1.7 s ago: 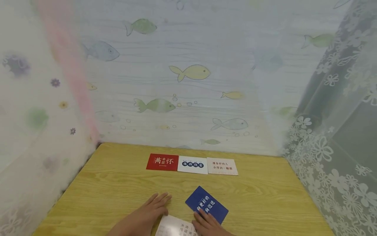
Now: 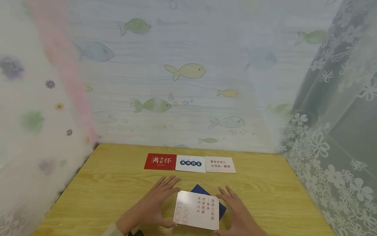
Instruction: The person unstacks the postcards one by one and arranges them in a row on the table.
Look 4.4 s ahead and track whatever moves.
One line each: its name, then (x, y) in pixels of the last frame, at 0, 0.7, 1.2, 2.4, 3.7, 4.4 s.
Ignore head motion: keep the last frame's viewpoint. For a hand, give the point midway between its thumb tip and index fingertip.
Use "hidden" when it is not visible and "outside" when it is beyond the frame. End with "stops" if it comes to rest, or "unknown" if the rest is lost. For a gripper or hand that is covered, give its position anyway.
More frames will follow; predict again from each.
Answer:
pale pink GOOD LUCK postcard: (197, 210) (219, 198) (230, 187) (246, 168) (247, 165) (247, 165)
left hand: (179, 207) (201, 196) (215, 184) (232, 167) (234, 165) (234, 165)
right hand: (212, 212) (233, 201) (243, 190) (255, 171) (258, 167) (259, 167)

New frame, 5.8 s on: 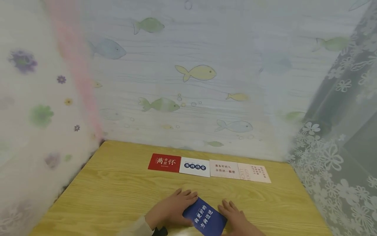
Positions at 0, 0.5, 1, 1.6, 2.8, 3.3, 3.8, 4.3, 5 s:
dark blue postcard with white text: (204, 217) (196, 226) (191, 228) (191, 229) (186, 227) (185, 222) (181, 218) (175, 212) (164, 198)
left hand: (196, 211) (183, 223) (177, 224) (174, 227) (169, 221) (168, 217) (162, 212) (156, 209) (145, 197)
right hand: (216, 220) (210, 225) (210, 228) (209, 229) (204, 226) (206, 225) (199, 219) (193, 215) (181, 200)

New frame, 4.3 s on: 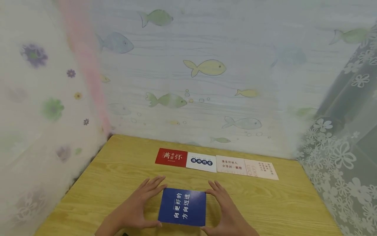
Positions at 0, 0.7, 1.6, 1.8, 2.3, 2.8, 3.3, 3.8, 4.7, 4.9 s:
dark blue postcard with white text: (182, 206) (171, 193) (160, 182) (158, 179) (151, 166) (145, 155) (142, 153) stops
left hand: (164, 203) (153, 191) (143, 180) (142, 178) (135, 166) (130, 154) stops
right hand: (200, 210) (189, 195) (176, 183) (173, 180) (165, 167) (158, 156) (154, 155) stops

